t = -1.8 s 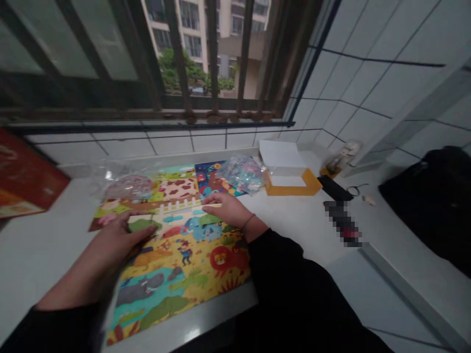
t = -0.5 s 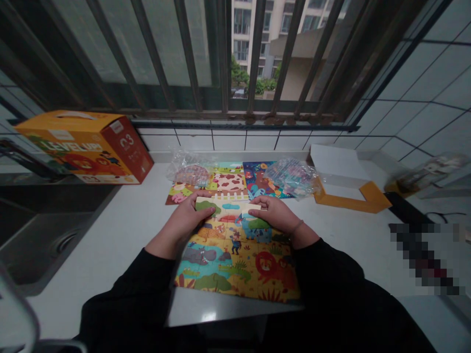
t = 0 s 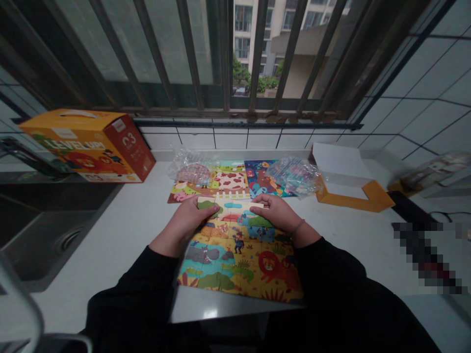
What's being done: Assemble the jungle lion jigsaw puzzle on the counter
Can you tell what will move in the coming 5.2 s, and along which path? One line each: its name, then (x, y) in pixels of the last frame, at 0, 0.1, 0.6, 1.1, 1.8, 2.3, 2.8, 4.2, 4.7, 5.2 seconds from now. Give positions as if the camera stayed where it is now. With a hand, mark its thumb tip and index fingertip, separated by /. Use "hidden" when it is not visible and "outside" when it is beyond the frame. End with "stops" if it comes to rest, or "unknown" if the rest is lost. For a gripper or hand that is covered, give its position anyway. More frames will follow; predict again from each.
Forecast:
jungle lion jigsaw puzzle: (238, 248) (238, 248) (239, 249) (244, 254) (243, 255) (244, 256) stops
stack of jigsaw pieces: hidden hidden hidden hidden hidden (240, 209) (240, 206) (249, 211) (252, 207) (256, 204)
left hand: (222, 208)/(209, 210) (222, 209)/(208, 211) (219, 202)/(211, 199) (239, 213)/(233, 207) (234, 214)/(230, 207) (237, 206)/(241, 209) (240, 214)/(240, 204) unknown
right hand: (251, 209)/(252, 207) (251, 209)/(252, 208) (253, 202)/(255, 204) (248, 208)/(250, 208) (246, 210)/(248, 208) (246, 212)/(248, 213) (246, 212)/(248, 202) (247, 219)/(251, 213) (252, 213)/(253, 208) (255, 207)/(258, 202)

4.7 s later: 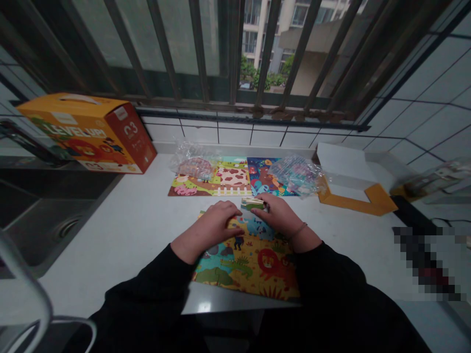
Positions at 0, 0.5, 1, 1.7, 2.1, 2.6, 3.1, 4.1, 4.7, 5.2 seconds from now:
jungle lion jigsaw puzzle: (245, 256) (245, 255) (234, 238) (235, 238) (234, 238) (235, 238) (237, 243) (243, 247) (240, 242) (239, 240)
stack of jigsaw pieces: (252, 204) (257, 201) (272, 201) (271, 210) (270, 209) (270, 209) (269, 208) (242, 212) (252, 211) (253, 208)
left hand: (241, 231)/(241, 217) (240, 253)/(245, 221) (220, 220)/(219, 204) (208, 209)/(199, 200) (203, 210)/(199, 208) (217, 210)/(213, 205) (218, 225)/(212, 211) (235, 198)/(234, 209) (228, 230)/(222, 213) (231, 218)/(226, 206)
right hand: (252, 210)/(253, 204) (256, 204)/(258, 199) (270, 204)/(275, 206) (270, 217)/(276, 214) (270, 214)/(272, 211) (270, 214)/(273, 212) (267, 211)/(271, 207) (240, 222)/(241, 206) (248, 217)/(250, 209) (248, 213)/(250, 206)

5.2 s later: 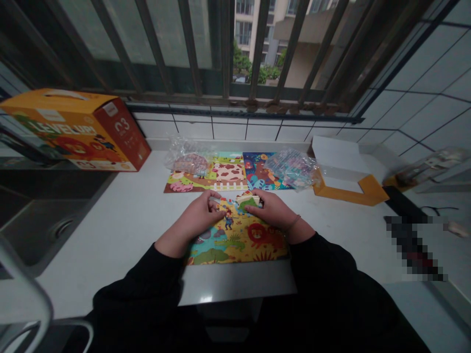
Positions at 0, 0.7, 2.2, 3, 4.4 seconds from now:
stack of jigsaw pieces: (249, 203) (246, 206) (253, 197) (257, 194) (277, 177)
left hand: (227, 213)/(222, 201) (230, 208)/(224, 209) (232, 205)/(228, 197) (236, 204)/(238, 200) (254, 203)/(249, 200)
right hand: (244, 208)/(246, 201) (243, 210)/(244, 206) (248, 195)/(251, 196) (251, 195)/(254, 188) (273, 175)/(275, 172)

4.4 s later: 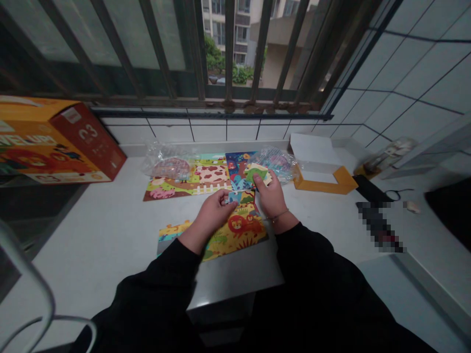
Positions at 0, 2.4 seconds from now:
stack of jigsaw pieces: (258, 176) (238, 191)
left hand: (238, 204)/(234, 201) (230, 194)/(231, 181)
right hand: (253, 174)/(256, 172) (231, 200)/(232, 187)

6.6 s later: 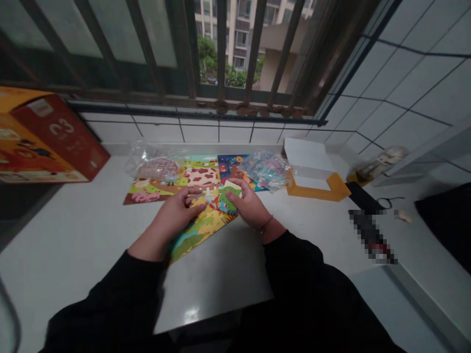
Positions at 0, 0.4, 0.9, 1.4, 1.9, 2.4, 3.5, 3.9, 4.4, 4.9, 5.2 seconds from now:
jungle lion jigsaw puzzle: (200, 226) (201, 232) (216, 212) (218, 216) (213, 216) (213, 218) (211, 221) (212, 222) (211, 223) (201, 224) (205, 217)
stack of jigsaw pieces: (230, 195) (224, 207) (236, 194) (239, 194) (239, 191) (244, 190) (235, 195) (233, 198) (227, 203) (223, 214) (231, 205)
left hand: (209, 206)/(203, 195) (211, 211)/(211, 193) (223, 223)/(215, 207) (220, 220)/(218, 215) (223, 212)/(218, 217) (220, 212)/(217, 218) (217, 202)/(217, 205) (215, 205)/(216, 191) (214, 235)/(209, 221) (209, 210)/(213, 206) (206, 221)/(201, 209)
right hand: (224, 193)/(228, 185) (216, 208)/(223, 197) (229, 191)/(232, 187) (233, 188)/(235, 185) (236, 185)/(235, 183) (242, 181)/(238, 180) (230, 190)/(231, 187) (226, 194)/(230, 187) (219, 214)/(225, 197) (217, 222)/(218, 201) (222, 209)/(228, 193)

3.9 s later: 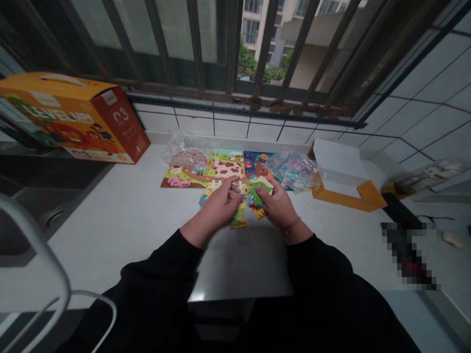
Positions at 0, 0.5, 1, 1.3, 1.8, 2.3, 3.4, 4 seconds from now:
jungle lion jigsaw puzzle: (239, 212) (236, 213) (228, 212) (231, 206) (223, 209) (227, 202) (237, 201) (208, 196)
stack of jigsaw pieces: (260, 191) (253, 196) (249, 206) (257, 198) (252, 204) (246, 208) (304, 186) (249, 217)
clear plastic bag: (296, 171) (296, 171) (296, 171) (296, 171) (296, 171) (296, 171) (292, 170) (251, 177)
left hand: (242, 197)/(243, 183) (237, 225)/(233, 210) (236, 200)/(239, 197) (232, 210)/(228, 199) (221, 227)/(219, 211) (230, 209)/(231, 202) (229, 205)/(228, 207) (235, 211)/(239, 190)
right hand: (255, 187)/(257, 181) (244, 205)/(250, 190) (244, 212)/(244, 193) (249, 201)/(254, 186) (247, 210)/(251, 193) (242, 217)/(242, 200) (309, 174)/(305, 177) (251, 225)/(239, 198)

